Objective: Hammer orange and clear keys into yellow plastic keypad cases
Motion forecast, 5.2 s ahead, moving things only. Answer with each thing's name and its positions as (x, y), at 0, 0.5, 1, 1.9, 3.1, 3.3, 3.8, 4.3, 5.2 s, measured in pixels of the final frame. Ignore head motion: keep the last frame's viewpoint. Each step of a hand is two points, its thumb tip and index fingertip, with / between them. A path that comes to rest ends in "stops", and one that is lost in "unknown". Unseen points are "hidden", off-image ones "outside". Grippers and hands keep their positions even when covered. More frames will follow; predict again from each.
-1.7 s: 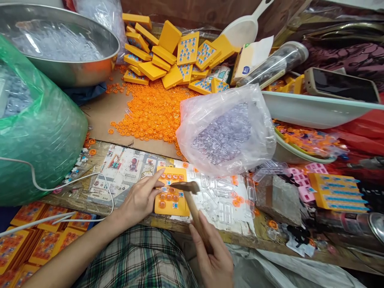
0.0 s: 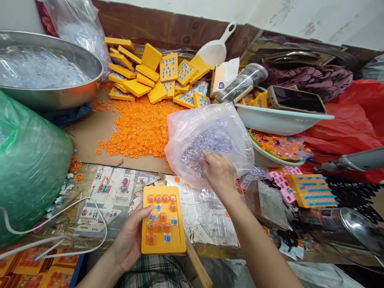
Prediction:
yellow plastic keypad case: (163, 219) (164, 212) (161, 213) (163, 221) (158, 225) (158, 225) (163, 227) (163, 234) (164, 221)
left hand: (153, 207)/(157, 199) (162, 208)/(157, 192) (169, 220)/(156, 204) (171, 233)/(158, 219) (162, 220)/(157, 210) (161, 220)/(158, 209) (157, 212)/(161, 205) (158, 217)/(159, 214) (159, 221)/(162, 203)
right hand: (202, 159)/(199, 152) (201, 190)/(196, 182) (178, 216)/(181, 211) (179, 235)/(185, 228) (189, 200)/(183, 192) (186, 192)/(179, 182) (170, 222)/(161, 218) (174, 221)/(184, 206) (182, 249)/(175, 231)

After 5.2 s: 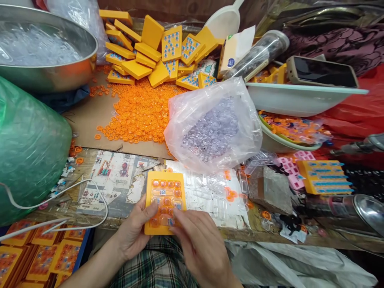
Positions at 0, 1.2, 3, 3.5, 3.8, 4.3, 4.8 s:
wooden-handled hammer: (154, 168) (154, 168) (154, 168) (172, 189) (194, 224) (184, 203) (197, 220)
yellow plastic keypad case: (165, 203) (158, 198) (98, 181) stops
yellow plastic keypad case: (136, 69) (136, 69) (151, 55) (147, 120) (128, 187) (163, 200) (165, 195)
left hand: (159, 201)/(163, 186) (163, 218)/(153, 192) (149, 72)/(154, 68) (132, 111)/(134, 115) (125, 183)/(125, 174) (159, 215)/(156, 197) (173, 168)/(175, 170)
right hand: (181, 228)/(173, 210) (166, 212)/(175, 186) unknown

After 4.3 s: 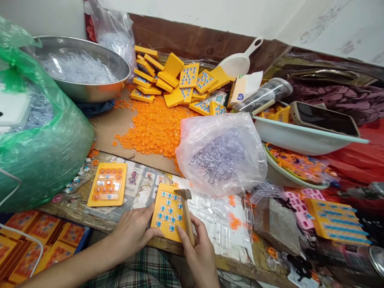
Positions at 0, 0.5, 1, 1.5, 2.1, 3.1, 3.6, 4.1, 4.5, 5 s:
wooden-handled hammer: (187, 219) (197, 240) (183, 227) (201, 231) (200, 220) (202, 225) (200, 225) (192, 217) (192, 215) (203, 223)
left hand: (159, 229)/(158, 211) (177, 184)/(179, 187) (153, 178)/(159, 178) (149, 184)/(155, 171) (177, 191)/(184, 175) (170, 164)/(173, 167) (166, 165)/(169, 168) (176, 192)/(179, 176) (175, 192)/(180, 175) (149, 154)/(153, 155)
right hand: (179, 226)/(183, 214) (186, 246)/(193, 232) (179, 235)/(182, 221) (197, 239)/(197, 228) (199, 230)/(201, 209) (199, 236)/(203, 218) (198, 236)/(202, 216) (192, 226)/(193, 205) (193, 227)/(192, 206) (199, 231)/(205, 212)

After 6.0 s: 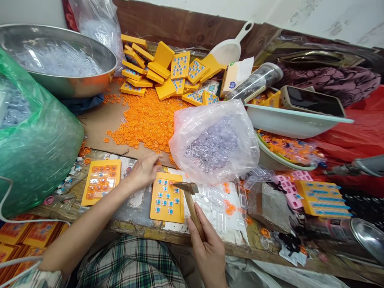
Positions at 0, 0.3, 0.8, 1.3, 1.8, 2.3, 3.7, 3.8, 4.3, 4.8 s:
wooden-handled hammer: (193, 212) (193, 209) (197, 205) (196, 209) (190, 207) (190, 205) (190, 220) (201, 220) (206, 224) (201, 220)
left hand: (158, 165)/(163, 159) (165, 183)/(175, 171) (158, 156)/(163, 158) (159, 158)/(162, 162) (160, 181)/(165, 168) (154, 151)/(158, 152) (167, 198)/(174, 184) (156, 175)/(160, 169) (154, 167)/(158, 162) (178, 192)/(184, 182)
right hand: (189, 220)/(193, 202) (190, 217)/(192, 197) (192, 212)/(197, 193) (192, 217)/(196, 199) (186, 215)/(189, 194) (182, 212)/(191, 191) (191, 235)/(189, 214) (198, 233)/(201, 215) (202, 232)/(206, 215) (201, 233)/(201, 213)

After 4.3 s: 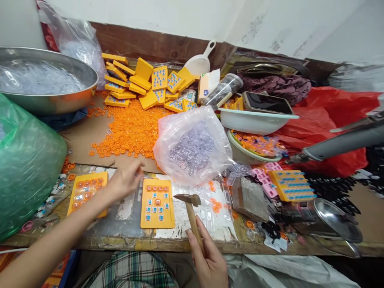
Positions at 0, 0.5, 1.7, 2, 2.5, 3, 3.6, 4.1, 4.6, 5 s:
wooden-handled hammer: (194, 224) (188, 220) (197, 215) (194, 227) (185, 234) (197, 222) (194, 228) (174, 231) (192, 218) (192, 219)
left hand: (141, 174)/(145, 169) (166, 196)/(170, 185) (130, 162)/(133, 165) (153, 198)/(160, 188) (159, 210)/(168, 192) (142, 157)/(142, 157) (147, 186)/(152, 179) (153, 210)/(159, 196) (140, 153)/(143, 153) (141, 165)/(143, 162)
right hand: (191, 232)/(194, 215) (189, 233)/(188, 213) (194, 224)/(198, 211) (191, 238)/(194, 219) (189, 251)/(186, 231) (195, 232)/(200, 217) (190, 238)/(194, 220) (178, 247)/(173, 225) (191, 227)/(195, 213) (190, 228)/(194, 212)

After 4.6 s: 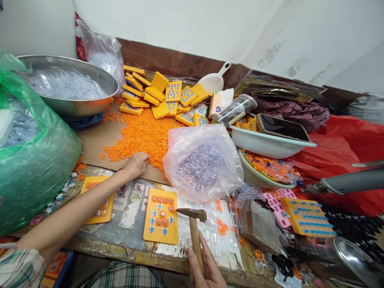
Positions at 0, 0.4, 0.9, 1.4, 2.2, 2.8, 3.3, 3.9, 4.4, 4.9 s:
wooden-handled hammer: (195, 238) (195, 238) (194, 237) (193, 236) (173, 243) (185, 243) (195, 243) (192, 234) (186, 238) (172, 236)
left hand: (147, 161)/(150, 162) (147, 174)/(149, 171) (158, 175)/(161, 175) (152, 173)/(153, 176) (150, 219)/(159, 197) (73, 141)/(78, 133) (41, 131)/(38, 136) (130, 189)/(137, 183) (147, 211)/(154, 197) (149, 210)/(159, 194)
right hand: (193, 247)/(197, 232) (192, 248)/(197, 231) (190, 247)/(194, 230) (189, 247)/(194, 230) (178, 264)/(176, 239) unknown

